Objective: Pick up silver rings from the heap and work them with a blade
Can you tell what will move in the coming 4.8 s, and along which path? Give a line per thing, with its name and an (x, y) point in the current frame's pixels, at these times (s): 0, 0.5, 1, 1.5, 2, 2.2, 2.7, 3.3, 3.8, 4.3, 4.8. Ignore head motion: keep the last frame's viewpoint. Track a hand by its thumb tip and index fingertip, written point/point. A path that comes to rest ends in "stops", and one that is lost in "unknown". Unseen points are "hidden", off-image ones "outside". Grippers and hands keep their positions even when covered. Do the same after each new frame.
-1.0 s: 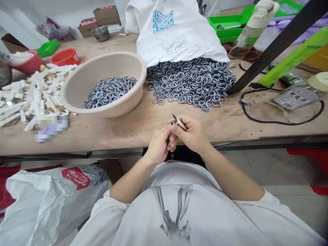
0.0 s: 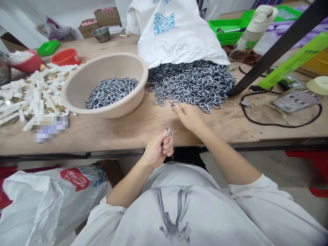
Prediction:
small blade with cream handle: (176, 106) (169, 105) (180, 122) (178, 124) (172, 137) (166, 129) (156, 103) (172, 130) (169, 137) (168, 136) (207, 106)
handful of silver rings: (167, 135) (151, 134) (173, 130) (172, 142) (166, 140) (161, 138) (151, 137) (166, 143) (164, 138) stops
left hand: (168, 126)/(164, 140) (152, 122)/(154, 126) (173, 128)/(171, 133) (172, 129)/(173, 141) (168, 126)/(166, 138) (167, 128)/(165, 140) (154, 124)/(157, 126) (168, 125)/(169, 138) (164, 123)/(165, 139) (166, 127)/(166, 141) (167, 129)/(168, 130)
right hand: (170, 109)/(174, 116) (165, 109)/(168, 113) (174, 128)/(177, 133) (174, 130)/(175, 131) (168, 140)/(180, 147) (166, 125)/(175, 135) (158, 104)/(158, 103) (165, 133)/(166, 129) (166, 141)/(174, 145) (166, 134)/(176, 142) (205, 107)/(208, 108)

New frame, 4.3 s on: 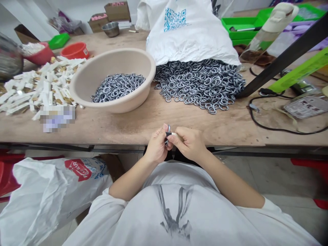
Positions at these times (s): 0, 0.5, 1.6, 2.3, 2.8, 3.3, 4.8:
small blade with cream handle: (172, 134) (213, 107) (189, 122) (180, 136) (210, 108) (214, 108) (206, 110)
left hand: (171, 124)/(169, 139) (172, 127)/(172, 128) (175, 123)/(176, 140) (175, 126)/(174, 138) (172, 126)/(173, 136) (169, 120)/(167, 128) (179, 130)/(175, 139)
right hand: (170, 132)/(179, 141) (210, 108)/(213, 110) (181, 126)/(181, 130) (177, 138)/(185, 146) (201, 110)/(205, 114) (208, 109)/(211, 113) (200, 112)/(204, 120)

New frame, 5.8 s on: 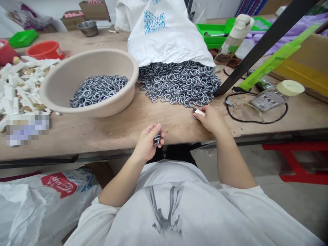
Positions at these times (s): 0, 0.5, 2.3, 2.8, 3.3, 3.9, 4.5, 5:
small blade with cream handle: (199, 112) (199, 112) (183, 114) (179, 115) (179, 118) (184, 111) (179, 121) (177, 128)
handful of silver rings: (157, 139) (160, 142) (116, 102) hidden hidden hidden hidden hidden
handful of silver rings: hidden hidden hidden hidden hidden (173, 114) (164, 120) (164, 125)
left hand: (163, 124)/(159, 132) (168, 128)/(166, 129) (106, 75)/(113, 91) (166, 92)/(165, 88) (164, 100)/(167, 98) (170, 113)/(170, 118) (168, 122)/(170, 122) (162, 124)/(165, 129)
right hand: (195, 114)/(198, 113) (194, 116)/(196, 115) (182, 113)/(189, 125) (178, 117)/(178, 124) (179, 118)/(178, 124) (177, 111)/(176, 113) (170, 118)/(170, 121) (163, 131)/(170, 132)

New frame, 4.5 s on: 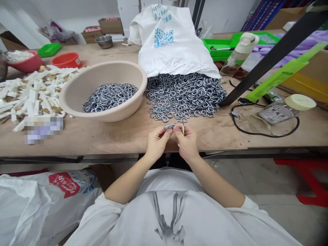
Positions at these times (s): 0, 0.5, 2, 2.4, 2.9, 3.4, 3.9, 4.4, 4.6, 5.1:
small blade with cream handle: (183, 130) (182, 136) (179, 129) (183, 126) (184, 133) (182, 136) (171, 143) (183, 123) (179, 122) (174, 141)
handful of silver rings: (169, 128) (169, 133) (169, 125) (170, 127) (171, 129) (170, 145) (168, 140) (165, 142) (159, 138) (166, 143)
left hand: (173, 130)/(175, 130) (166, 132)/(169, 137) (169, 122)/(170, 127) (170, 124)/(171, 126) (173, 128)/(172, 129) (176, 133)/(172, 142) (170, 127)/(167, 141) (169, 132)/(168, 142) (162, 127)/(163, 130) (168, 132)/(167, 143)
right hand: (175, 126)/(175, 129) (167, 139)/(174, 140) (170, 127)/(172, 131) (173, 126)/(172, 127) (175, 130)/(175, 132) (173, 137)/(173, 134) (168, 148)/(173, 150) (177, 125)/(181, 126) (178, 125)/(179, 126) (171, 144)/(174, 149)

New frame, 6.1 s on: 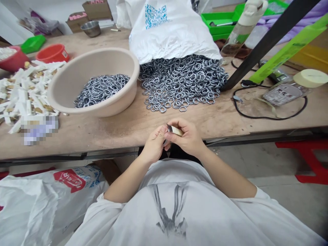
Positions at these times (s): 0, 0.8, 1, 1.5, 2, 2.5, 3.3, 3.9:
small blade with cream handle: (175, 130) (175, 123) (171, 128) (166, 132) (161, 123) (170, 112) (164, 129) (163, 113)
handful of silver rings: (166, 140) (163, 136) (164, 141) (162, 138) (155, 141) (146, 131) (158, 137) (149, 135)
left hand: (168, 126)/(168, 136) (166, 120)/(168, 135) (165, 122)/(166, 134) (163, 121)/(164, 135) (158, 123)/(158, 136) (152, 119)/(153, 123) (164, 126)/(160, 135) (154, 126)/(155, 122)
right hand: (164, 134)/(166, 130) (165, 124)/(165, 128) (161, 131)/(164, 128) (162, 136)/(173, 141) (155, 122)/(159, 121) (162, 115)/(166, 122) (162, 130)/(169, 137) (165, 113)/(163, 112)

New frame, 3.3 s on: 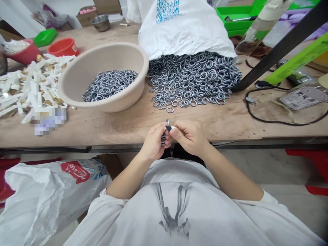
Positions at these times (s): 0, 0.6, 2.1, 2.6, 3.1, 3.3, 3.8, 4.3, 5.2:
small blade with cream handle: (171, 128) (169, 111) (170, 132) (164, 105) (173, 112) (172, 123) (168, 129) (166, 105) (173, 122)
handful of silver rings: (165, 135) (155, 133) (165, 131) (148, 133) (163, 129) (162, 139) (163, 135) (153, 134) (163, 139)
left hand: (171, 125)/(166, 133) (161, 124)/(162, 120) (163, 125)/(164, 136) (150, 121)/(154, 121) (167, 121)/(166, 130) (169, 122)/(166, 131) (167, 120)/(165, 130) (157, 122)/(158, 124) (171, 124)/(168, 133)
right hand: (169, 128)/(175, 136) (171, 112)/(169, 110) (167, 133)/(182, 141) (164, 106)/(165, 105) (162, 118)/(168, 121) (162, 124)/(165, 120) (164, 132)/(173, 136) (163, 109)/(165, 107) (166, 124)/(166, 122)

